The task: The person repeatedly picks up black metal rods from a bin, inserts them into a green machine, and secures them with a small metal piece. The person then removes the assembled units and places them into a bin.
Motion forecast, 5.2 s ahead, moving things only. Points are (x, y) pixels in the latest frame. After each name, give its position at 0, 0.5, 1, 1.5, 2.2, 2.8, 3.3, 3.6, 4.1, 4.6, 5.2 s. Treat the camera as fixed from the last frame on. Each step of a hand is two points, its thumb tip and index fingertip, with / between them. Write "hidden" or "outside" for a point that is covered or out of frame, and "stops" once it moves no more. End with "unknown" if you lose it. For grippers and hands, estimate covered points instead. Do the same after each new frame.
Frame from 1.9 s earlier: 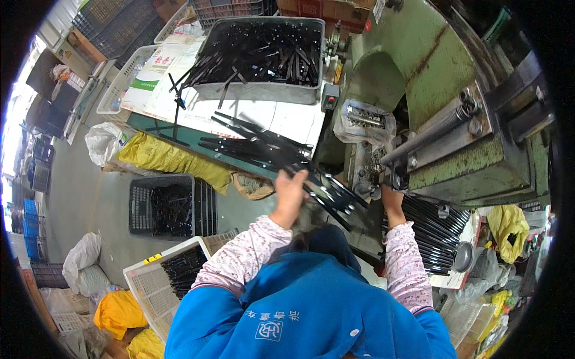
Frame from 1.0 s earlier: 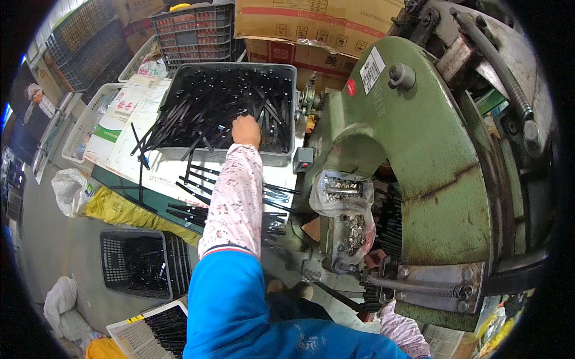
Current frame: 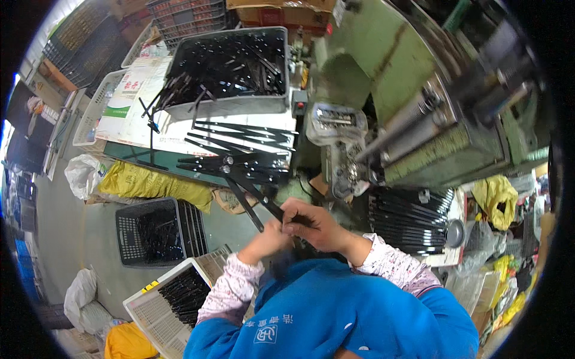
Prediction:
black hinged metal linkage: (261, 208) (328, 195) (324, 205) (322, 215) (330, 221) (329, 204) (336, 206) (341, 198) (292, 186) (284, 178) (283, 176)
black metal tube: hidden hidden hidden (408, 213) (366, 201) (369, 192) (363, 188) (382, 208) (298, 182) (305, 181) (307, 170)
left hand: (294, 229)/(294, 220) (318, 166)/(317, 166) (313, 168)/(312, 165) (293, 185)/(289, 180) (299, 186)/(300, 185) (335, 238)/(333, 240) (360, 221)/(366, 225) (367, 210)/(374, 223) (302, 189)/(306, 185) (289, 175)/(293, 170) (292, 175)/(296, 170)
right hand: (287, 228)/(289, 225) (349, 223)/(354, 216) (343, 178)/(345, 174) (382, 208)/(381, 206) (356, 206)/(358, 196) (360, 193)/(365, 184) (360, 189)/(362, 183) (365, 198)/(370, 191) (349, 178)/(350, 167) (360, 182)/(361, 171) (356, 198)/(363, 186)

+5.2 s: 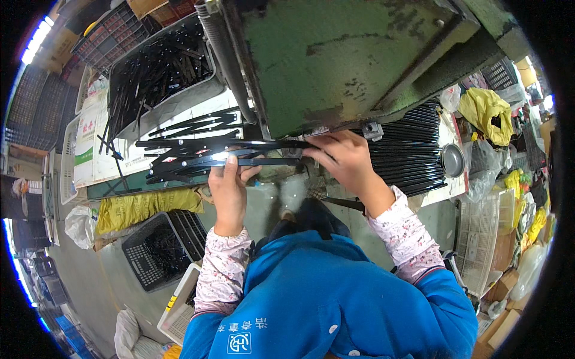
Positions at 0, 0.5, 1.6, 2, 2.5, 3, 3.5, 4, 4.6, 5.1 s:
black metal tube: (243, 144) (224, 143) (218, 141) (223, 147) (222, 151) (222, 153) (222, 153) (221, 147) stops
black metal tube: hidden hidden hidden hidden hidden hidden hidden (388, 167) (342, 171) (251, 171)
left hand: (230, 155)/(236, 147) (231, 157)/(237, 150) (269, 145)/(264, 139) (269, 148)/(271, 146) (269, 148)/(273, 146) (269, 150)/(272, 145) (265, 155)/(271, 159) (271, 174)/(276, 173) (311, 184)/(304, 171) (299, 202)/(293, 194)
right hand: (309, 156)/(312, 140) (310, 149)/(313, 139) (320, 131)/(320, 123) (319, 128)/(318, 118) (314, 131)/(310, 124) (310, 126)/(307, 115) (289, 143)/(289, 135) (343, 169)/(344, 166) (290, 191)/(289, 183) (313, 154)/(316, 141)

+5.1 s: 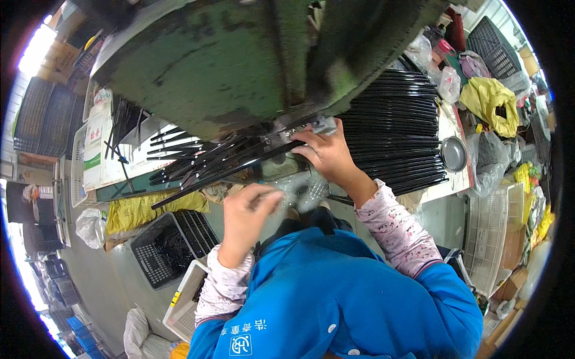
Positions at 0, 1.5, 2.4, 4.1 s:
black hinged metal linkage: (211, 160) (232, 204) (264, 179) (223, 147)
black metal tube: (205, 154) (225, 207) (281, 176) (230, 129)
black metal tube: (235, 171) (245, 206) (266, 186) (230, 151)
left hand: (279, 200)/(275, 192) (251, 194)/(259, 187) (227, 119)/(226, 107) (239, 141)/(237, 132)
right hand: (295, 152)/(298, 139) (301, 128)/(304, 122) (317, 136)/(316, 126) (291, 148)/(292, 138)

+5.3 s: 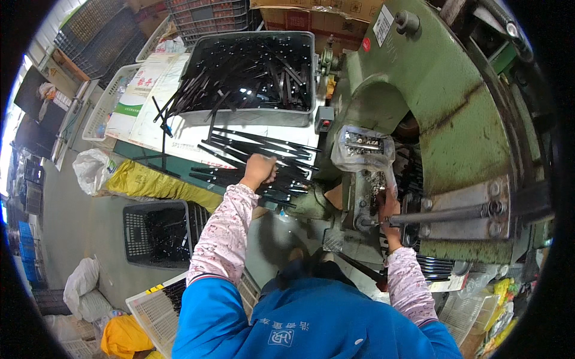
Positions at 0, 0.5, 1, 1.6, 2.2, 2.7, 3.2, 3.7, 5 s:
black hinged metal linkage: (256, 165) (271, 167) stops
black hinged metal linkage: hidden (274, 76) (269, 93) (288, 73) (342, 241) (345, 238) (341, 242) (361, 262) (350, 235)
black metal tube: hidden hidden hidden hidden hidden hidden hidden (403, 240) (393, 232)
left hand: (277, 159)/(275, 170) (291, 97)/(272, 86) (267, 123)/(263, 120) (293, 93)/(305, 82) (332, 184)/(335, 187) (335, 187)/(337, 187) (313, 202)/(305, 195) (355, 238)/(350, 231) (374, 255)/(376, 255)
right hand: (381, 198)/(382, 189) (379, 208)/(379, 203) (376, 218)/(375, 216) (379, 233)/(379, 229) (374, 223)/(376, 217) (375, 226)/(377, 219) (370, 232)/(370, 228) (387, 242)/(391, 235) (376, 228)/(381, 219)

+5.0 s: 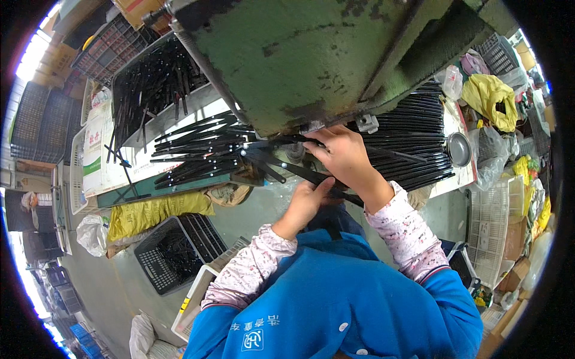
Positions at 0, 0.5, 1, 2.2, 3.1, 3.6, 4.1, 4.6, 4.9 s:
black hinged metal linkage: (289, 167) (291, 154) (232, 168) (228, 165) (227, 166) (227, 162) (229, 164) (227, 155) (232, 158)
black metal tube: (332, 144) (343, 155) (249, 161) (247, 154) (244, 155) (226, 150) (220, 150) (215, 146) (222, 149)
left hand: (330, 177)/(337, 177) (328, 161)/(339, 163) (236, 165)/(245, 156) (232, 161)/(238, 154) (233, 161)/(240, 154) (233, 157)/(239, 151) (239, 159)/(243, 153) (269, 142)/(264, 136) (268, 146)/(261, 138)
right hand: (310, 147)/(311, 136) (317, 152)/(321, 142) (317, 127)/(316, 119) (301, 150)/(299, 134) (318, 145)/(309, 129) (320, 131)/(308, 118) (322, 138)/(310, 125) (327, 133)/(329, 131) (300, 146)/(300, 135)

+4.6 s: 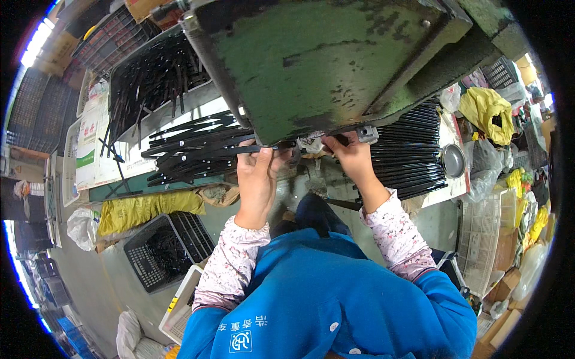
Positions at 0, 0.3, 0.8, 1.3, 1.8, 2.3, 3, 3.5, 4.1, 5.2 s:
black hinged metal linkage: (223, 156) (228, 159) (215, 160) (211, 160) (211, 160) (211, 160) (237, 161) (245, 209) (271, 186) (246, 159)
black metal tube: (211, 146) (218, 150) (209, 148) (202, 151) (202, 151) (202, 151) (221, 186) (236, 211) (283, 184) (237, 141)
black metal tube: hidden hidden (401, 193) (394, 198) (270, 179) (234, 162) (259, 160) (256, 208) (265, 189) (232, 162)
left hand: (266, 146)/(262, 139) (265, 149)/(258, 141) (249, 154)/(258, 150) (337, 204)/(336, 199) (268, 181)/(268, 169) (213, 164)/(222, 160) (255, 160)/(259, 177) (262, 208)/(268, 201) (238, 125)/(241, 116) (254, 152)/(248, 147)
right hand: (325, 140)/(327, 138) (297, 151)/(298, 140) (363, 206)/(362, 196) (376, 207)/(374, 198) (342, 173)/(349, 156) (308, 150)/(308, 134) (311, 145)/(309, 136) (316, 138)/(314, 129) (325, 138)/(324, 126) (310, 154)/(311, 144)

